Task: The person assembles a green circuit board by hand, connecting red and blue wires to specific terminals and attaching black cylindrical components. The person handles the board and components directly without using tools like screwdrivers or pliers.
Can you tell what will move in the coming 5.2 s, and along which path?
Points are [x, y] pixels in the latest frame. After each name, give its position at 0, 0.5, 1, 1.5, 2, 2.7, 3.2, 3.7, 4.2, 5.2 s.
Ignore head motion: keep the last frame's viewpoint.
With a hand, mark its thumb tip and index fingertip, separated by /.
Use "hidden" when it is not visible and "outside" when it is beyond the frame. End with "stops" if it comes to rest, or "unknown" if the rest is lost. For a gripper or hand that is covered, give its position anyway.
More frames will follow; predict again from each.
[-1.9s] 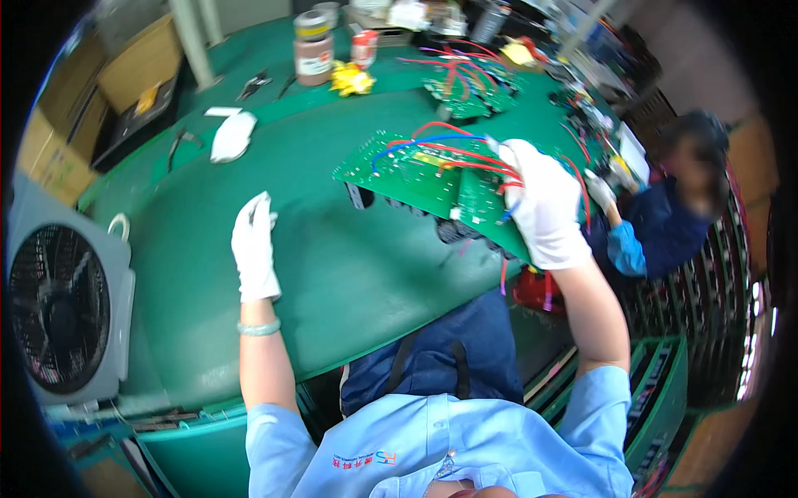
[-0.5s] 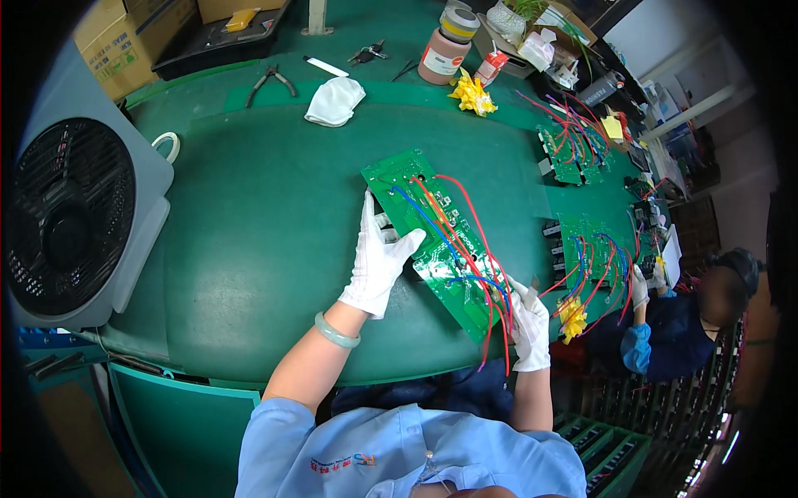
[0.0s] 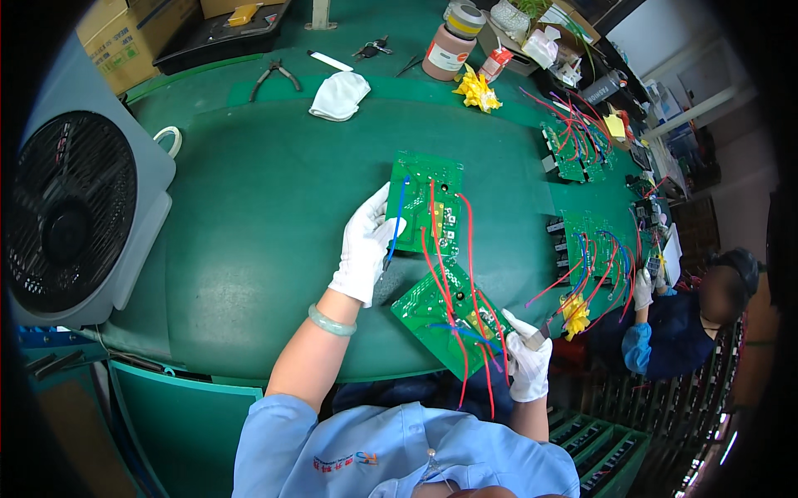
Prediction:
green circuit board with red and blue wires: [424, 203] [380, 182] [400, 167] [411, 167] [304, 139] [429, 173] [410, 175] [442, 162] [458, 153] [471, 131]
green circuit board with red and blue wires: [451, 319] [483, 275] [472, 176] [464, 163] [464, 163] [464, 163] [464, 163] [469, 164] [475, 160] [500, 141]
flat metal tweezers: [534, 340] [543, 310] [517, 218] [505, 228] [513, 223] [513, 225] [507, 216] [502, 214] [522, 229] [534, 241]
left hand: [407, 222]/[393, 183] [367, 202]/[358, 166] [379, 183]/[368, 152] [371, 184]/[357, 157] [256, 181]/[240, 153] [389, 194]/[370, 162] [352, 200]/[345, 166] [389, 197]/[364, 158] [444, 218]/[473, 164] [469, 182]/[492, 152]
right hand: [507, 339]/[506, 316] [524, 300]/[524, 287] [497, 209]/[499, 199] [497, 222]/[474, 221] [508, 214]/[482, 216] [502, 219]/[495, 205] [498, 213]/[490, 196] [494, 213]/[487, 198] [515, 220]/[507, 209] [528, 230]/[520, 217]

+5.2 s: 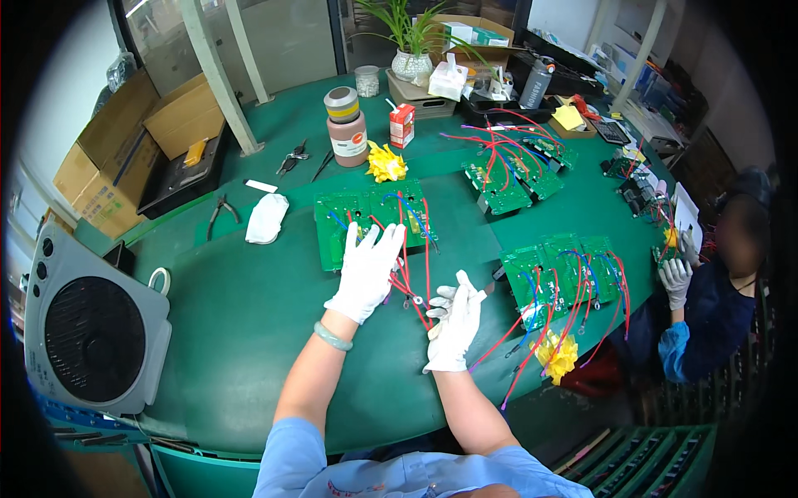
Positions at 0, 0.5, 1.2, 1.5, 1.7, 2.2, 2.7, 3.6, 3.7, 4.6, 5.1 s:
green circuit board with red and blue wires: [344, 227] [344, 225] [354, 216] [366, 224] stops
green circuit board with red and blue wires: [401, 212] [420, 213] stops
green circuit board with red and blue wires: hidden hidden hidden hidden hidden hidden hidden [317, 379] [317, 379] [344, 378] [365, 372]
small strip of yellow tape: hidden hidden hidden hidden hidden hidden hidden [326, 397] [326, 397] [366, 384] [388, 378]
left hand: [392, 261]/[401, 225] [354, 267]/[330, 209] [296, 230]/[303, 216] [321, 230]/[328, 214] [353, 234]/[359, 217] [360, 235]/[366, 218] [316, 249]/[325, 235] [260, 317]/[253, 297] [262, 321]/[254, 297] [364, 422]/[343, 390] [308, 391]/[293, 376]
right hand: [466, 287]/[461, 275] [464, 288]/[458, 276] [477, 393]/[479, 368] outside/[620, 491] unknown

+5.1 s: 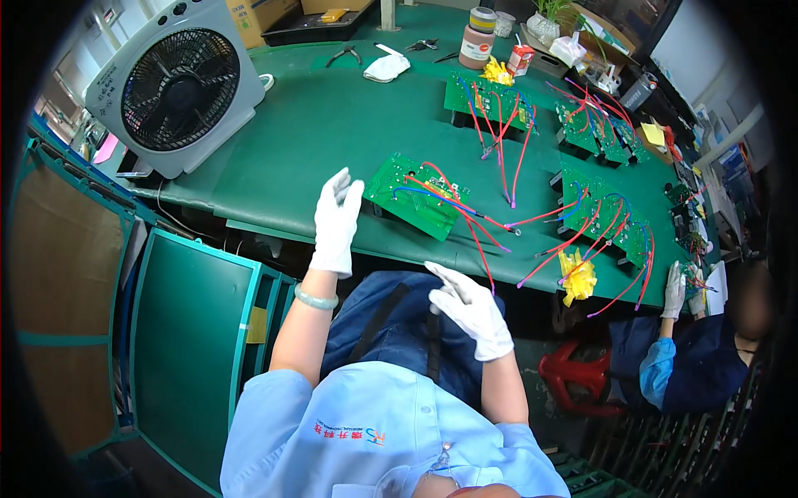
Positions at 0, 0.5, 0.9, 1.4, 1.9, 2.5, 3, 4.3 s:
green circuit board with red and blue wires: [414, 195] [430, 219] [449, 231] [444, 228] [443, 228] [443, 226] [443, 226] [434, 236]
flat metal tweezers: hidden [488, 260] [493, 268] [496, 268] [491, 265] [475, 242] [476, 241] [485, 240]
small strip of yellow tape: [438, 194] [447, 206] [468, 218] [467, 214] [466, 215] [466, 211] [467, 212] [457, 228]
left hand: [359, 184]/[350, 174] [406, 190]/[406, 185] [420, 226]/[414, 205] [413, 221]/[410, 199] [412, 221]/[408, 200] [415, 215]/[410, 196] [415, 216]/[412, 198] [397, 210]/[400, 197]
right hand: [437, 296]/[437, 265] [474, 272]/[489, 250] [495, 279]/[490, 268] [487, 266]/[487, 257] [482, 262]/[487, 251] [474, 259]/[477, 237] [476, 259]/[477, 237] [495, 254]/[501, 242]

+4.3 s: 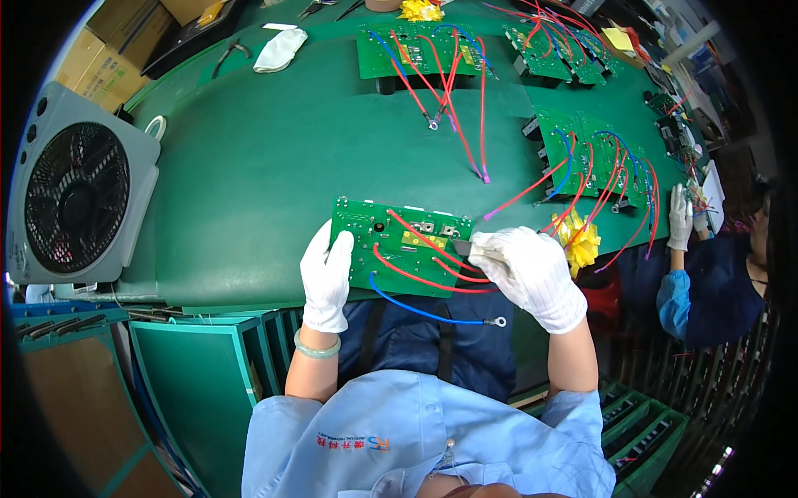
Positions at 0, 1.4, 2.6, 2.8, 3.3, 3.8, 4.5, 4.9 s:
flat metal tweezers: [463, 248] [455, 256] hidden hidden hidden [538, 279] [478, 248] [486, 260]
small strip of yellow tape: [424, 240] [424, 239] [633, 246] [618, 251] [576, 264] [576, 263] hidden hidden
left hand: [345, 235]/[343, 215] [348, 231]/[350, 210] [347, 230]/[348, 211] [335, 233]/[332, 212] [342, 240]/[341, 217] [338, 239]/[335, 217] [331, 217]/[330, 194] [319, 224]/[332, 204]
right hand: [480, 262]/[484, 246] [465, 269]/[470, 254] [617, 283]/[635, 262] [603, 283]/[622, 264] [569, 290]/[593, 264] [515, 272]/[530, 234] [456, 244]/[463, 222] [455, 261]/[464, 230]

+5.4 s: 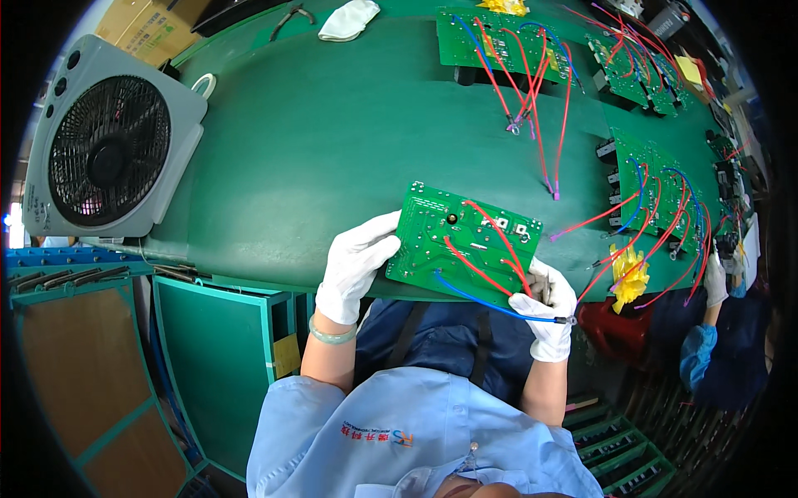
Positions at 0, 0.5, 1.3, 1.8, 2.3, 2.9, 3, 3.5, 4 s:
green circuit board with red and blue wires: [463, 244] [460, 255] [463, 261] [466, 253] [448, 262] [456, 255] [458, 257] [457, 257] [453, 261]
flat metal tweezers: [539, 288] [534, 299] [535, 299] [543, 287] [501, 328] [507, 228] [507, 233] stops
left hand: [396, 243]/[405, 212] [389, 259]/[397, 227] [391, 277]/[397, 246] [392, 264]/[407, 238] [415, 231]/[422, 200] [449, 211]/[465, 199] [452, 213]/[467, 201] stops
right hand: [505, 300]/[522, 257] [499, 309]/[516, 267] [504, 304]/[521, 268] [516, 295]/[529, 257] [505, 338]/[504, 303] [516, 239]/[511, 221] [516, 243]/[508, 224] [520, 244]/[501, 213] [512, 240]/[509, 222]

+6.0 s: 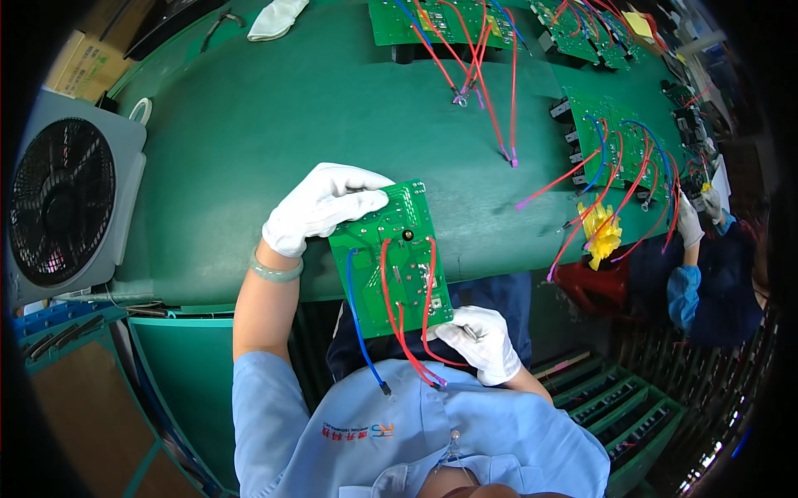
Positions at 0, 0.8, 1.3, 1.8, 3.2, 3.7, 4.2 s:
green circuit board with red and blue wires: [390, 260] [393, 252] [407, 240] [407, 238] [432, 241] [431, 243] [433, 236]
flat metal tweezers: [465, 331] [468, 320] [494, 307] [494, 302] [533, 265] [531, 265] [519, 275]
left hand: [385, 198]/[394, 198] [374, 189]/[385, 184] [370, 180]/[381, 171] [367, 181]/[380, 170] [379, 216]/[402, 195] [378, 220]/[398, 197] [383, 198]/[387, 169]
right hand: [435, 332]/[433, 328] [442, 318]/[439, 316] [458, 300]/[459, 297] [463, 294]/[464, 293] [511, 257]/[507, 262] [509, 258]/[506, 263] [526, 269]/[521, 263]

